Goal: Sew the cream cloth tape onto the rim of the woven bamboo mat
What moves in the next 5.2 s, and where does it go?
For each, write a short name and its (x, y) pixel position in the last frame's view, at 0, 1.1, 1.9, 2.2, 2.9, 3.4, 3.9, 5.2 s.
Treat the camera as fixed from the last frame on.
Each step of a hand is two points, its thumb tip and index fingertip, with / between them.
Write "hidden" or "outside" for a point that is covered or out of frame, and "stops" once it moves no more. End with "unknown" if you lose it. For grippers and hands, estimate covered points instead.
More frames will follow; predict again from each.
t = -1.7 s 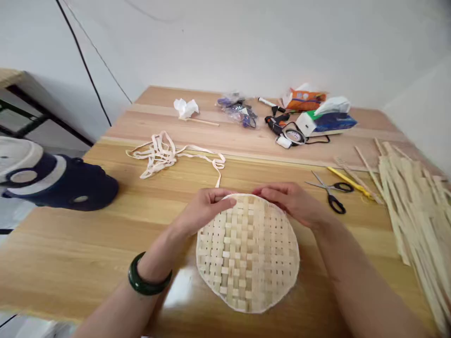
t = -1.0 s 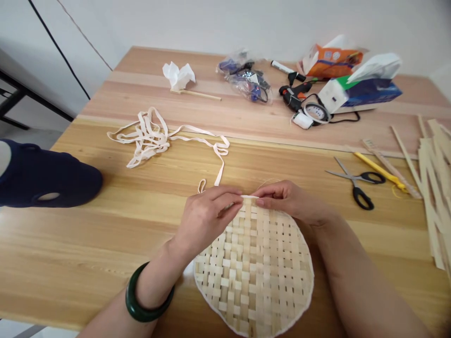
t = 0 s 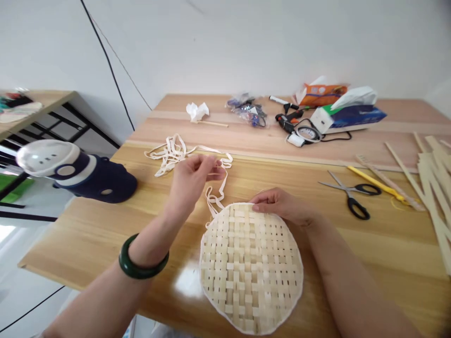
black-handled scissors: (350, 192) (350, 192) (350, 192) (350, 192) (350, 192) (350, 192) (350, 192) (267, 268)
cream cloth tape: (173, 154) (173, 156) (180, 155) (180, 155) (180, 155) (180, 156) (184, 155) (174, 160)
left hand: (217, 154)/(219, 167) (242, 198)/(240, 200) (241, 199)/(238, 202) (238, 203)/(238, 203) (232, 209)/(232, 208) (237, 208)/(236, 209) (235, 208)/(235, 208) (232, 213)/(232, 216)
right hand: (251, 210)/(247, 213) (254, 201)/(249, 204) (250, 202)/(244, 205) (247, 206)/(243, 212) (248, 206)/(245, 212) (247, 207)/(244, 213) (260, 194)/(254, 197) (270, 260)/(252, 274)

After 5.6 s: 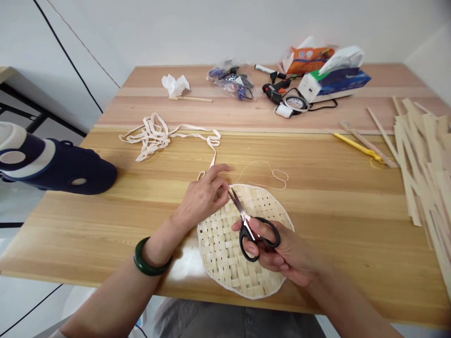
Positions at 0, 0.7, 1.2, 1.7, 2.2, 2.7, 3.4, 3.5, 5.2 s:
round woven bamboo mat: (241, 241) (244, 239) (246, 242) (247, 242) (245, 240) (245, 240) (243, 240) (244, 241) (243, 255)
black-handled scissors: (249, 224) (245, 227) (235, 230) (241, 231) (238, 229) (235, 228) (234, 230) (233, 230) (327, 167)
cream cloth tape: (155, 136) (156, 134) (153, 135) (154, 135) (154, 136) (154, 135) (153, 137) (153, 136) (144, 130)
left hand: (224, 190)/(225, 190) (224, 190)/(225, 191) (222, 190)/(225, 190) (224, 190)/(224, 191) (223, 191)/(224, 192) (222, 191)/(223, 192) (222, 190)/(223, 192) (223, 190)/(224, 192) (153, 252)/(163, 241)
right hand: (247, 218)/(234, 231) (245, 219)/(230, 231) (235, 223)/(221, 231) (240, 224)/(224, 232) (237, 224)/(221, 230) (234, 223)/(220, 230) (230, 222)/(217, 230) (230, 222)/(217, 229) (244, 194)/(243, 196)

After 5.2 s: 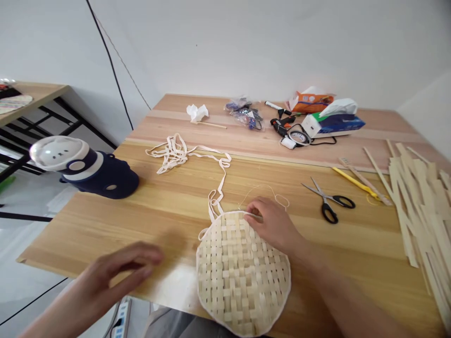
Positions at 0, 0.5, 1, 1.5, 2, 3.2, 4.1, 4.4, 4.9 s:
round woven bamboo mat: (243, 273) (246, 257) (241, 260) (239, 264) (239, 262) (237, 256) (229, 254) (234, 260) (233, 266)
black-handled scissors: (327, 199) (327, 199) (327, 199) (327, 199) (327, 199) (327, 199) (325, 198) (327, 202) (322, 221)
left hand: (168, 257)/(175, 249) (241, 214)/(240, 213) (241, 214)/(238, 218) (238, 211)/(236, 221) (238, 211)/(236, 211) (236, 203)/(233, 203) (238, 207)/(235, 214) (239, 213)/(244, 213) (234, 218)/(239, 217)
right hand: (248, 214)/(248, 216) (252, 206)/(255, 211) (248, 211)/(245, 213) (253, 210)/(246, 215) (252, 217)/(248, 217) (262, 218)/(258, 221) (318, 203)/(315, 197) (333, 212)/(329, 203) (317, 231)/(310, 211)

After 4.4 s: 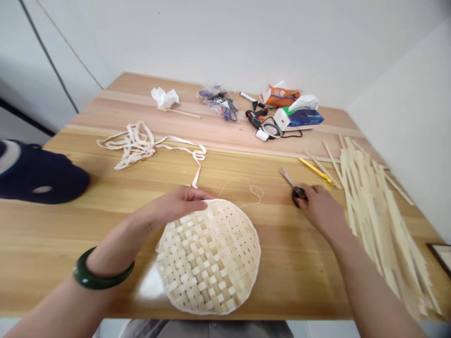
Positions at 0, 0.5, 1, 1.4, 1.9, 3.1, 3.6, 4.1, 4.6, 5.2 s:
round woven bamboo mat: (209, 256) (208, 263) (205, 262) (207, 262) (209, 263) (206, 265) (217, 267) (219, 269) (217, 263) (212, 265)
black-handled scissors: (294, 189) (286, 208) (223, 255) (220, 260) (219, 259) (238, 244) (245, 217) (248, 218) (248, 216) (226, 244)
cream cloth tape: (139, 145) (134, 148) (135, 150) (136, 151) (137, 152) (137, 152) (142, 153) (145, 154) stops
left hand: (213, 207)/(219, 207) (208, 213)/(214, 212) (207, 214)/(211, 220) (206, 215)/(208, 222) (207, 218)/(211, 220) (206, 216)/(210, 211) (211, 216)/(215, 209) (208, 218)/(214, 216) (208, 212)/(209, 211) (203, 212)/(206, 213)
right hand: (299, 198)/(296, 190) (286, 217)/(280, 199) (231, 264)/(218, 269) (227, 267)/(215, 272) (226, 267)/(210, 270) (238, 255)/(235, 239) (239, 226)/(242, 212) (239, 228)/(242, 215) (242, 221)/(247, 208) (226, 240)/(213, 251)

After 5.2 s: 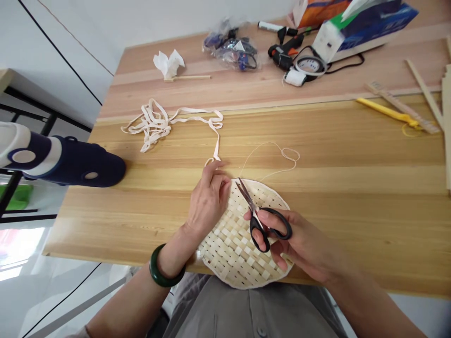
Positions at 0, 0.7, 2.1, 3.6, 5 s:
black-handled scissors: (257, 215) (250, 214) (241, 217) (249, 207) (250, 212)
right hand: (256, 210)/(243, 221) (250, 210)/(235, 220) (241, 211)/(227, 217) (243, 203)/(247, 223) (250, 202)/(235, 216)

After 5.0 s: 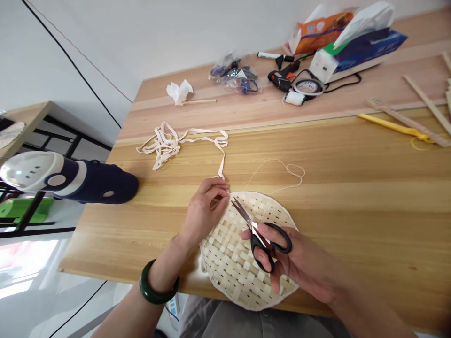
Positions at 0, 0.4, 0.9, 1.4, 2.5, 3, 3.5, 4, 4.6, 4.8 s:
round woven bamboo mat: (248, 251) (246, 251) (248, 250) (249, 250) (257, 254) (263, 269) (261, 273) (259, 268) (258, 272) (262, 269)
black-handled scissors: (257, 232) (251, 228) (248, 231) (247, 229) (285, 205) (283, 212) (274, 215) (272, 209) (273, 210) (284, 202)
cream cloth tape: (167, 145) (167, 144) (167, 145) (168, 145) (163, 147) (160, 150) (159, 153) (159, 153) (159, 152) (156, 150)
left hand: (227, 196)/(231, 199) (226, 196)/(229, 199) (224, 197)/(228, 199) (224, 198)/(228, 199) (230, 207)/(227, 205) (247, 214)/(249, 213) (250, 218)/(254, 217) (250, 213)/(254, 211) (246, 213)/(251, 208) (243, 208)/(245, 205)
right hand: (256, 221)/(242, 235) (250, 219)/(235, 232) (247, 220)/(232, 233) (244, 221)/(234, 235) (289, 214)/(290, 196) (291, 222)/(287, 199) (291, 227)/(274, 206) (295, 218)/(272, 199) (297, 215)/(273, 200) (298, 215)/(281, 194)

